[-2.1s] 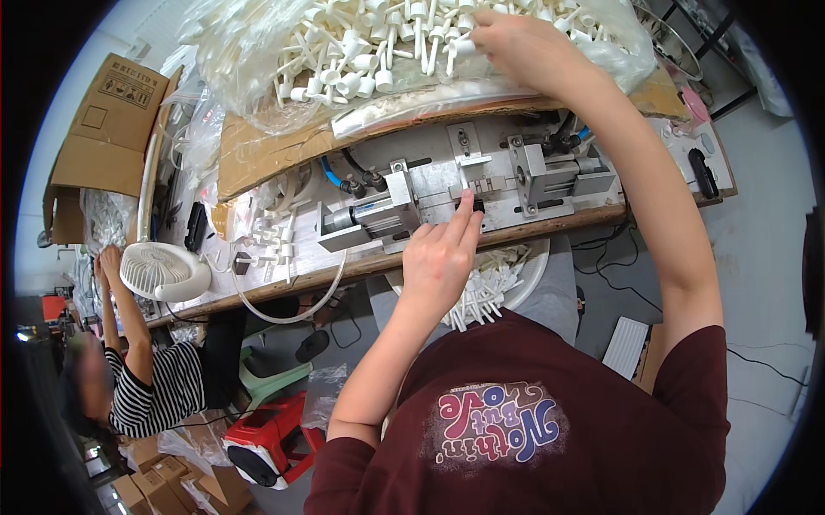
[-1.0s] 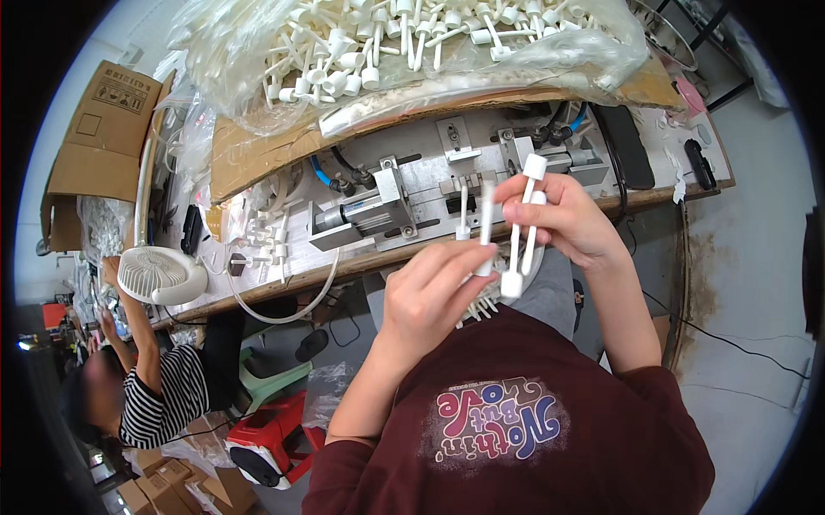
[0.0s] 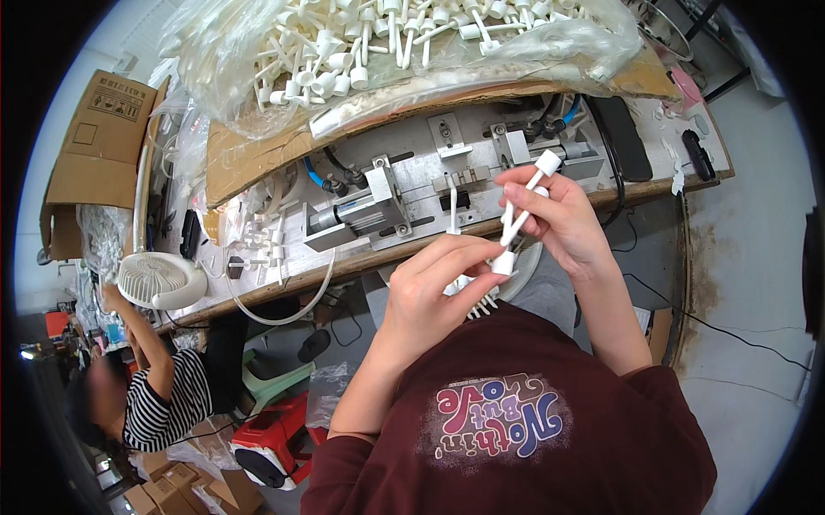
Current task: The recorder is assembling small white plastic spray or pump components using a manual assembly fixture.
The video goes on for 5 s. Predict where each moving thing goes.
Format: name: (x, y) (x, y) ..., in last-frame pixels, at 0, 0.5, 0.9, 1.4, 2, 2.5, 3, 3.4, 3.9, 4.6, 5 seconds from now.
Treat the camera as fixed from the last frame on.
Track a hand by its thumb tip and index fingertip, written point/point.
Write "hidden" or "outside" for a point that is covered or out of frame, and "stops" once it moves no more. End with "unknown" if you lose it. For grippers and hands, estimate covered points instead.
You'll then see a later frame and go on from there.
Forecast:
white plastic nozzle: (505, 247) (449, 180) (452, 192) hidden hidden hidden hidden hidden hidden hidden hidden
white plastic nozzle: (536, 182) (556, 186) (527, 200) (539, 219) (509, 205) (452, 190) (458, 176) (455, 177) hidden hidden hidden
white plastic nozzle: hidden hidden hidden hidden hidden hidden hidden hidden hidden (437, 21) (450, 66)
left hand: (498, 279)/(499, 245) (462, 229)/(463, 207) (496, 250)/(486, 218) (462, 237)/(464, 215) (462, 234)/(461, 209) (445, 256)/(450, 239) outside outside (432, 480)/(454, 485) (446, 301)/(459, 287) (426, 160)/(385, 100)
right hand: (511, 189)/(500, 183) (554, 183)/(533, 172) (532, 205)/(516, 189) (518, 221)/(511, 194) (508, 244)/(511, 220) (469, 233)/(465, 220) (474, 227)/(466, 211) (471, 232)/(466, 214) (457, 151)/(462, 131) (423, 29)/(419, 16) (458, 59)/(453, 53)

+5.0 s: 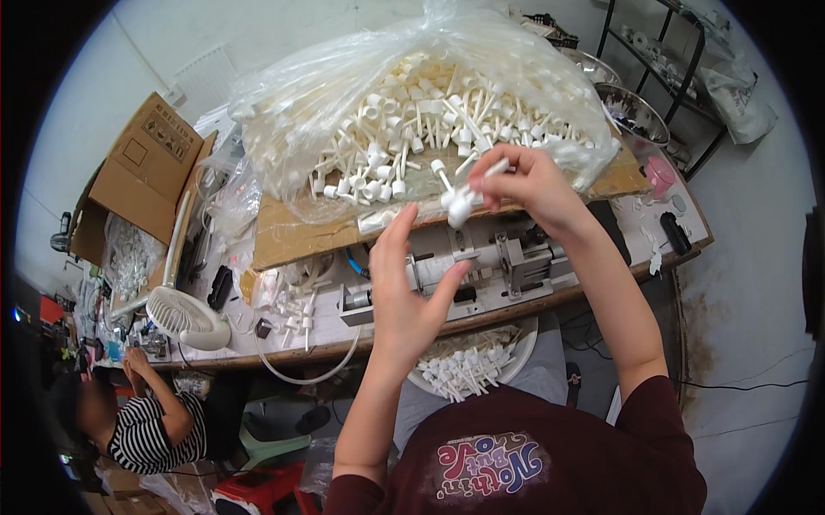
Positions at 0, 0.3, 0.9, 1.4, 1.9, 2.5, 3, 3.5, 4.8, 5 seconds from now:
white plastic nozzle: (472, 191) (460, 279) (480, 311) (464, 281) (462, 273) hidden hidden hidden hidden hidden
white plastic nozzle: hidden hidden hidden (430, 307) (427, 326) (466, 288) (462, 274) hidden hidden hidden
white plastic nozzle: hidden hidden hidden (416, 301) (398, 305) (422, 306) (438, 305) (461, 286) (461, 296) (466, 284)
left hand: (450, 261)/(427, 214) (477, 284)/(481, 287) (477, 336)/(478, 307) (428, 316)/(440, 309) (416, 315)/(432, 314) (435, 321)/(433, 297) (442, 339)/(427, 301) (468, 323)/(467, 305) (464, 327)/(464, 306) (472, 322)/(472, 305)
right hand: (478, 186)/(474, 180) (480, 271)/(479, 234) (482, 335)/(479, 317) (482, 323)/(475, 309) (476, 316)/(474, 308) (479, 321)/(475, 307) (475, 315)/(471, 303) (440, 170)/(447, 158) (501, 156)/(474, 147) (497, 170)/(467, 153)

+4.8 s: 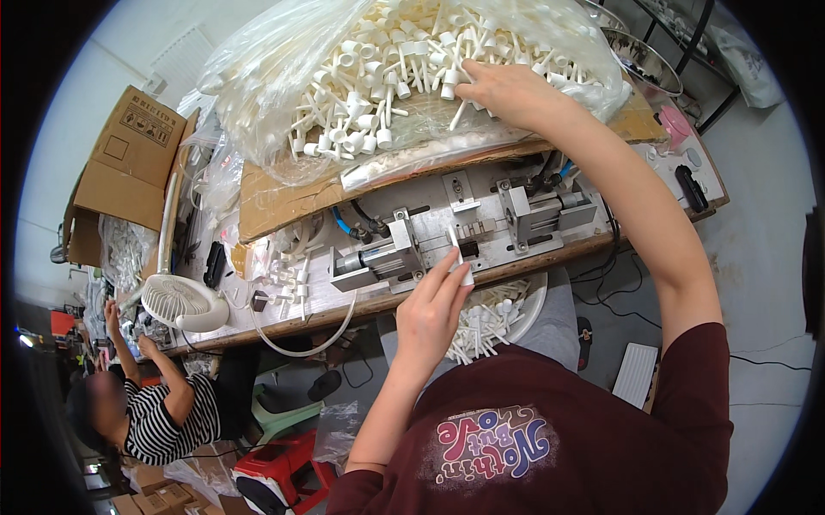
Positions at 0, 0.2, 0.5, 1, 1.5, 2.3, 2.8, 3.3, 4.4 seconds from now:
white plastic nozzle: (459, 254) (464, 239) (459, 225) (461, 226) (489, 280) hidden hidden hidden hidden
white plastic nozzle: hidden hidden hidden hidden (474, 149) (462, 235) (463, 237) hidden hidden
white plastic nozzle: hidden hidden hidden hidden hidden (512, 251) (516, 257) (462, 256) hidden
white plastic nozzle: hidden hidden hidden (473, 70) (519, 119) (528, 283) (533, 287) (533, 274) (471, 265)
white plastic nozzle: hidden hidden hidden hidden hidden (541, 278) (547, 284) (547, 274) (490, 266)
left hand: (465, 287)/(463, 264) (474, 281)/(473, 262) (469, 276)/(467, 259) (472, 275)/(469, 257) (472, 278)/(450, 234) (472, 280)/(471, 261) (485, 291)/(483, 263) (471, 284)/(468, 264) (489, 303)/(492, 283)
right hand: (496, 99)/(465, 91) (493, 114)/(457, 97) (477, 119)/(446, 98) (455, 87)/(442, 63) (502, 105)/(481, 94) (513, 273)/(497, 249) (522, 282)/(504, 259) (525, 264)/(515, 249) (487, 307)/(479, 279)

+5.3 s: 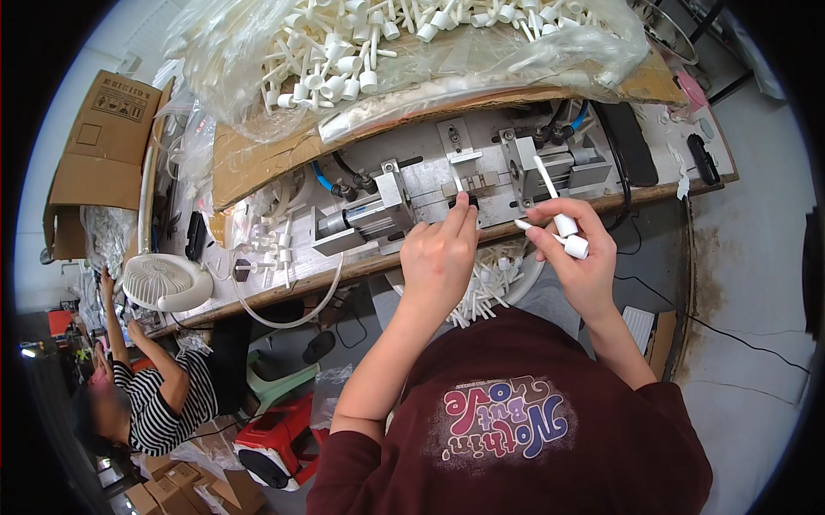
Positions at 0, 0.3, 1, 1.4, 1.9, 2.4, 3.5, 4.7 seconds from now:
white plastic nozzle: (556, 203) (538, 215) (447, 224) (460, 194) (458, 184) (466, 258) hidden hidden
white plastic nozzle: (561, 241) (551, 252) (537, 234) (524, 223) (514, 220) (463, 189) hidden hidden
white plastic nozzle: hidden hidden (370, 68) (370, 68) (370, 68) (367, 65) (468, 184) (468, 192)
left hand: (473, 232)/(472, 211) (492, 250)/(482, 219) (460, 227)/(448, 218) (466, 242)/(470, 220) (471, 233)/(471, 213) (364, 83)/(354, 65) (475, 230)/(476, 199) (477, 247)/(478, 226)
right hand: (535, 232)/(538, 210) (528, 237)/(527, 208) (513, 253)/(513, 217) (511, 258)/(514, 224) (513, 258)/(513, 232) (492, 240)/(482, 226) (458, 9)/outside (458, 83)/(450, 50)

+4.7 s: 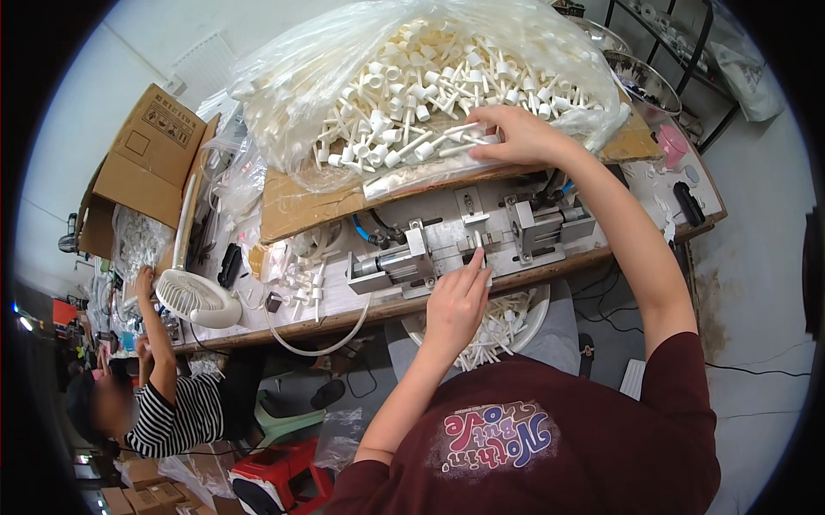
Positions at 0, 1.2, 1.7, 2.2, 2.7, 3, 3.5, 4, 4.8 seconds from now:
white plastic nozzle: hidden (502, 187) (491, 256) (470, 236) (475, 250) hidden hidden hidden hidden
white plastic nozzle: hidden (542, 173) (519, 233) (534, 264) (522, 275) (483, 268) (471, 237) (472, 251) hidden
white plastic nozzle: hidden (527, 180) (508, 241) (541, 240) (532, 248) (529, 251) (526, 266) (493, 285) (471, 236)
left hand: (484, 289)/(486, 271) (475, 279)/(477, 263) (500, 286)/(495, 258) (477, 279)/(480, 261) (505, 295)/(506, 271) (483, 296)/(486, 274) (476, 278)/(479, 260) (485, 301)/(490, 273) (480, 277)/(478, 260)
right hand: (472, 153)/(467, 124) (524, 191)/(510, 187) (506, 253)/(494, 248) (536, 257)/(520, 274) (527, 264)/(510, 267) (523, 266)/(512, 278) (536, 274)/(535, 300) (512, 284)/(501, 261) (471, 134)/(481, 125)

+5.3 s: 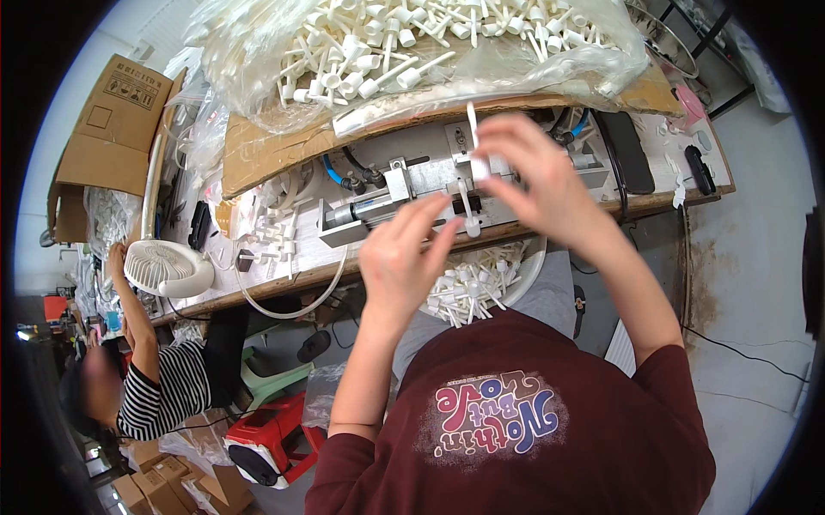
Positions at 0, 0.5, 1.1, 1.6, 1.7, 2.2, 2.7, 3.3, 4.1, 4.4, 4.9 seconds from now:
white plastic nozzle: (477, 148) (460, 180) (469, 211) hidden hidden hidden hidden hidden hidden hidden hidden
white plastic nozzle: (421, 71) (427, 65) (403, 103) (431, 172) (436, 185) (448, 200) (453, 204) (459, 201) hidden hidden hidden
left hand: (450, 221)/(443, 199) (415, 72)/(414, 49) (424, 114)/(410, 100) (458, 217)/(441, 175) (462, 229)/(445, 189) (473, 246)/(458, 204) (479, 249)/(461, 210) (469, 240)/(468, 218) (482, 227)/(478, 199) (485, 272)/(471, 263) (459, 273)/(448, 247)
right hand: (485, 179)/(482, 153) (483, 231)/(471, 214) (483, 478)/(448, 479) outside outside outside outside (597, 383)/(542, 361) (571, 291)/(540, 273) (529, 276)/(515, 251) (485, 278)/(477, 237)

